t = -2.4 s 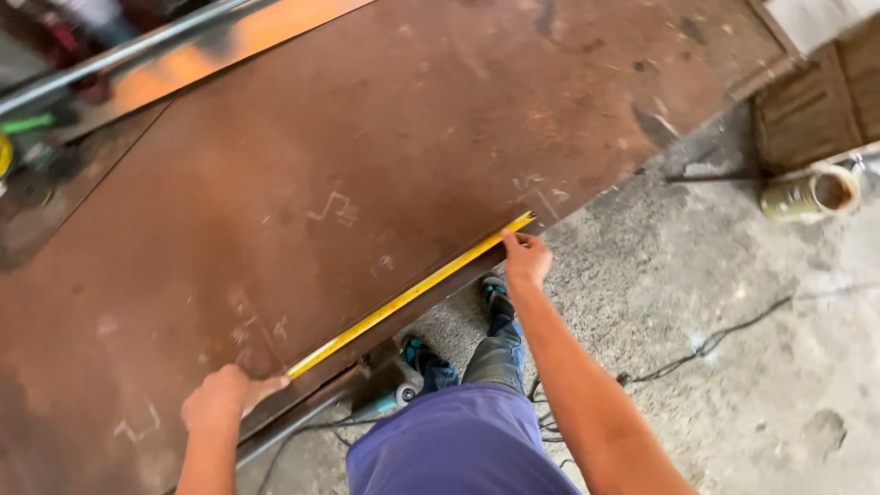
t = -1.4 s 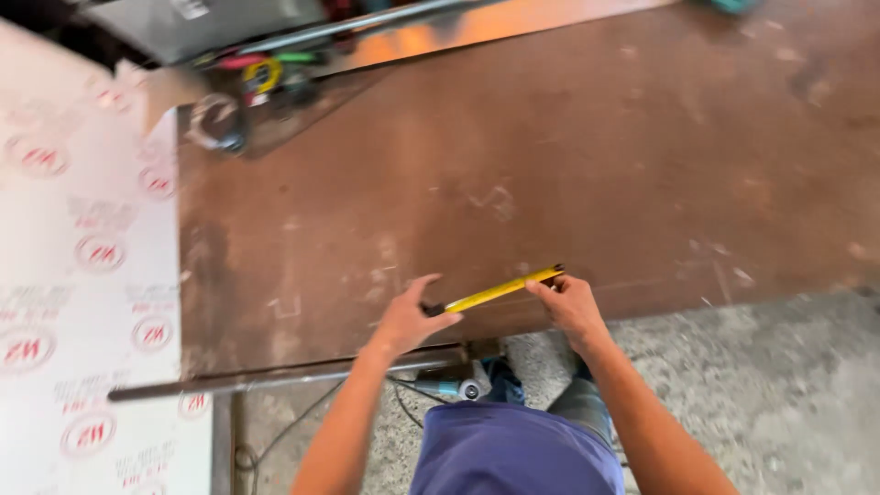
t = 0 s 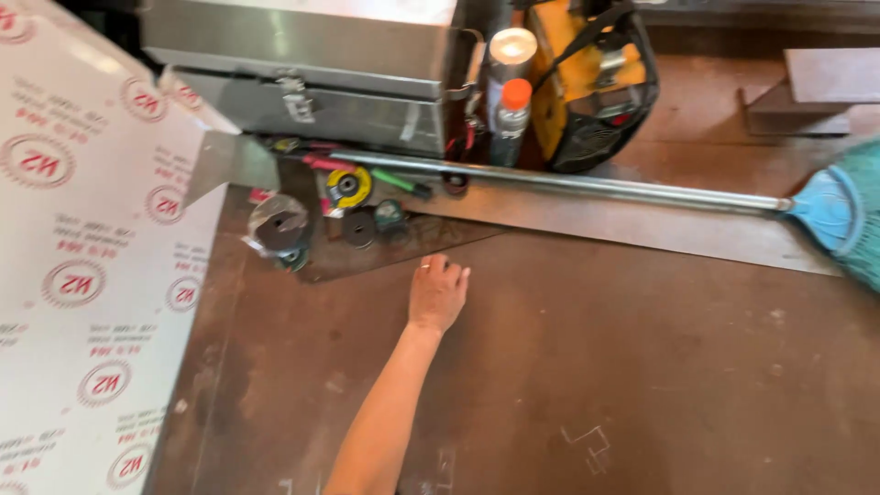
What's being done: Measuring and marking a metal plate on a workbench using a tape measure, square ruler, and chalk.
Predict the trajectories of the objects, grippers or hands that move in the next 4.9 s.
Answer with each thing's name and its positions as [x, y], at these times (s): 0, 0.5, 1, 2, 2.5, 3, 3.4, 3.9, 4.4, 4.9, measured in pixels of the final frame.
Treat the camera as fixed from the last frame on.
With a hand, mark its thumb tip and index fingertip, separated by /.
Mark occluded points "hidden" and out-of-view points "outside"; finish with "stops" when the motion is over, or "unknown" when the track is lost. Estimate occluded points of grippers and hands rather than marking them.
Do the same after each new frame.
steel try square: hidden hidden hidden hidden [105, 224] [443, 481] outside outside outside outside
stainless steel toolbox with hinged lid: [305, 66] [305, 66] [305, 66] [313, 98] [283, 73] [366, 86] hidden hidden hidden hidden
left hand: [468, 272]/[458, 271] [510, 187]/[495, 176] [403, 117]/[390, 99] [219, 101]/[239, 112] [72, 313]/[74, 287] unknown

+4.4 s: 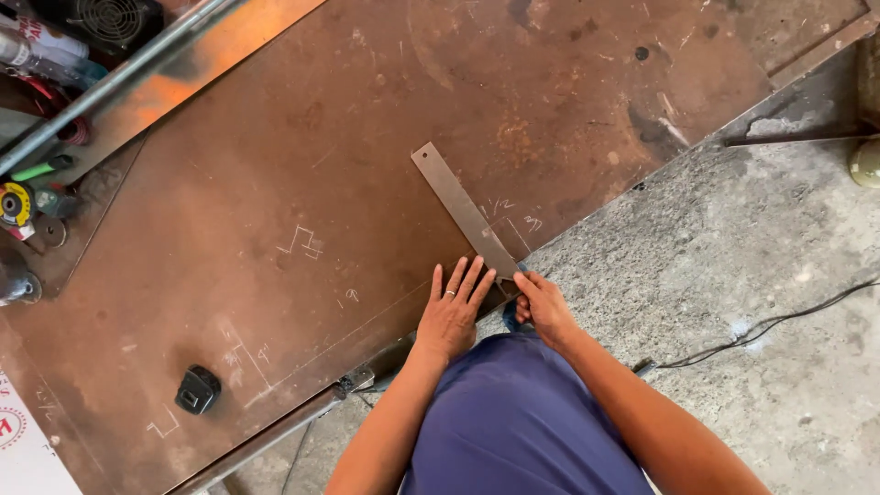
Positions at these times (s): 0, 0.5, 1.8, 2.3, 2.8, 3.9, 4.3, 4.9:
white chalk piece: hidden hidden hidden [520, 263] [517, 263] [517, 259] [515, 260] [534, 292]
right hand: [519, 274]/[513, 284] [513, 276]/[504, 275] [550, 277]/[541, 269] [526, 263]/[528, 257] [520, 264]/[522, 259] [522, 260]/[525, 254] [518, 261]/[522, 257] [539, 292]/[545, 292]

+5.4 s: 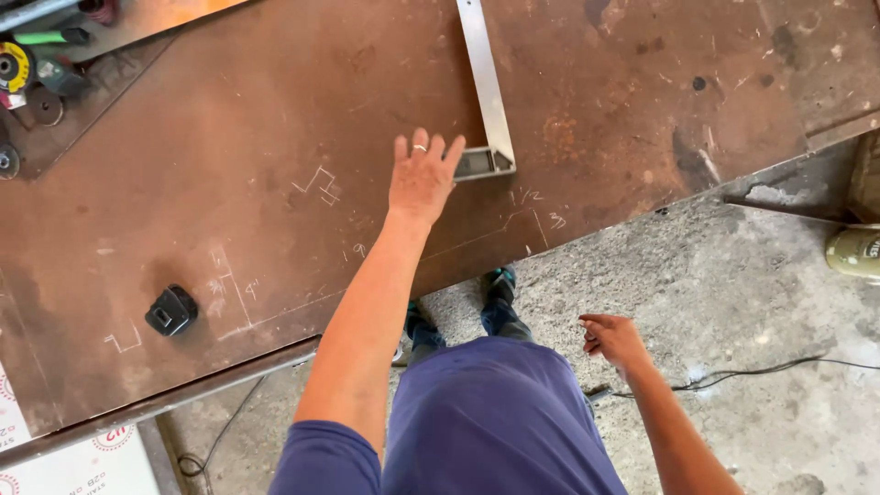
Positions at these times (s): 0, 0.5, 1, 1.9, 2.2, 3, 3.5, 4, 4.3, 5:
black tape measure with yellow blade: [172, 311] [181, 286] [193, 289] [197, 308] stops
steel try square: [495, 124] [530, 71] [530, 71] [515, 81] [521, 122] [298, 326] [293, 317] [291, 312] [291, 309] [282, 311]
left hand: [448, 176]/[460, 138] [252, 275]/[199, 263] [227, 290]/[178, 276] [474, 146]/[473, 110] [491, 194]/[499, 170] [287, 395]/[295, 385] [266, 377]/[278, 368] [256, 367]/[286, 371] [256, 366]/[283, 374] [249, 369]/[277, 372]
right hand: [586, 323]/[580, 319] [589, 307]/[583, 309] [469, 305]/[463, 306] [561, 339]/[562, 339] [594, 283]/[577, 289] [315, 371]/[328, 385] [310, 367]/[323, 374] [310, 362]/[321, 372] [311, 360]/[322, 370] [303, 360]/[316, 370]

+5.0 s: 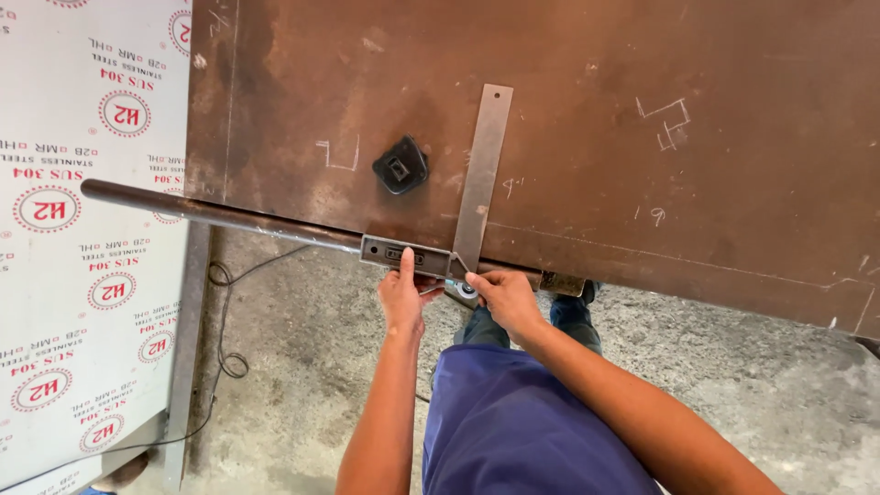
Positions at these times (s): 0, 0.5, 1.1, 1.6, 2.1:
right hand: [470, 278]/[471, 293] [470, 280]/[471, 295] [474, 281]/[474, 293] [515, 229]/[506, 225] [508, 222]/[512, 217]

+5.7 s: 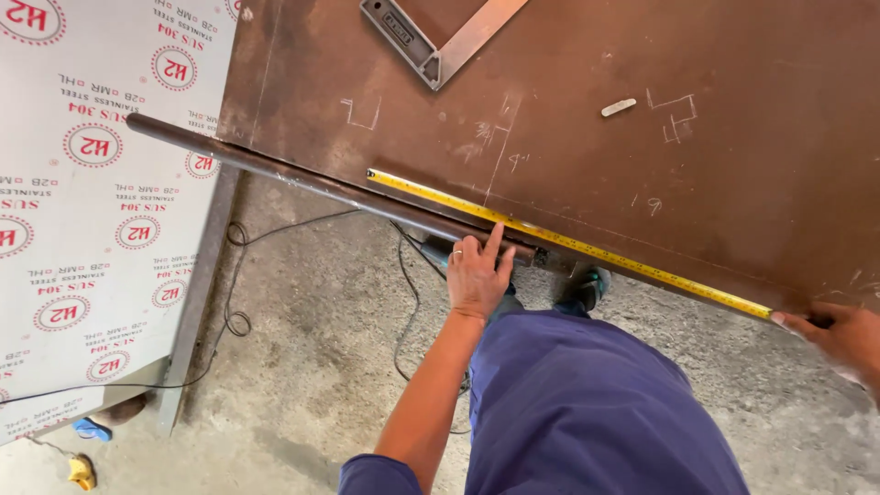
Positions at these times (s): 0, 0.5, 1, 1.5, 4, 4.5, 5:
black tape measure with yellow blade: [820, 320] [796, 310] [784, 307] [814, 320] [847, 359] [839, 337] [838, 353]
left hand: [511, 250]/[498, 222] [511, 245]/[483, 206] [511, 247]/[485, 206] [501, 249]/[478, 208] [498, 247]/[467, 215] [485, 247]/[459, 217] [452, 242]/[426, 212]

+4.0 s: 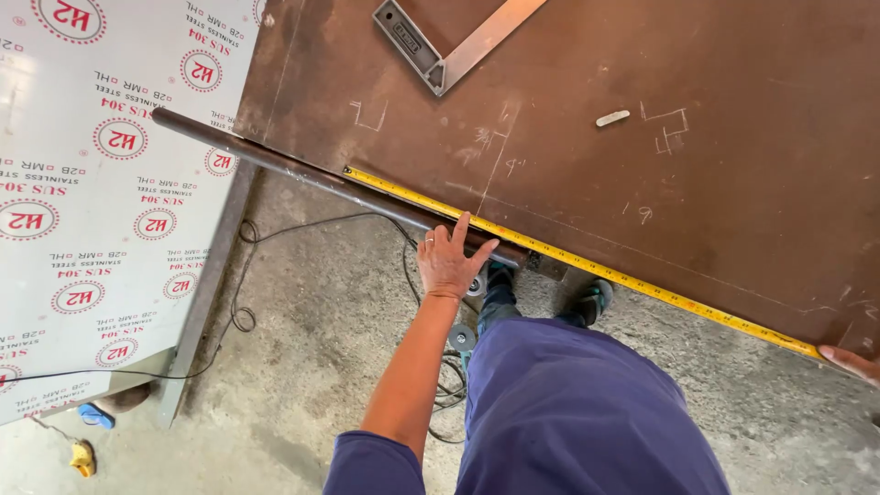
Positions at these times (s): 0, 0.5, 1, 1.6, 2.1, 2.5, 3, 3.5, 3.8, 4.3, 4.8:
black tape measure with yellow blade: [833, 356] [830, 338] [822, 354] [797, 345] [821, 353] [828, 343] [828, 340] [830, 343] [828, 342] [823, 344] [823, 352]
left hand: [494, 244]/[464, 212] [481, 243]/[456, 213] [451, 239]/[426, 210] [441, 242]/[412, 214] [439, 242]/[411, 211] [432, 239]/[402, 209] [433, 236]/[402, 205] stops

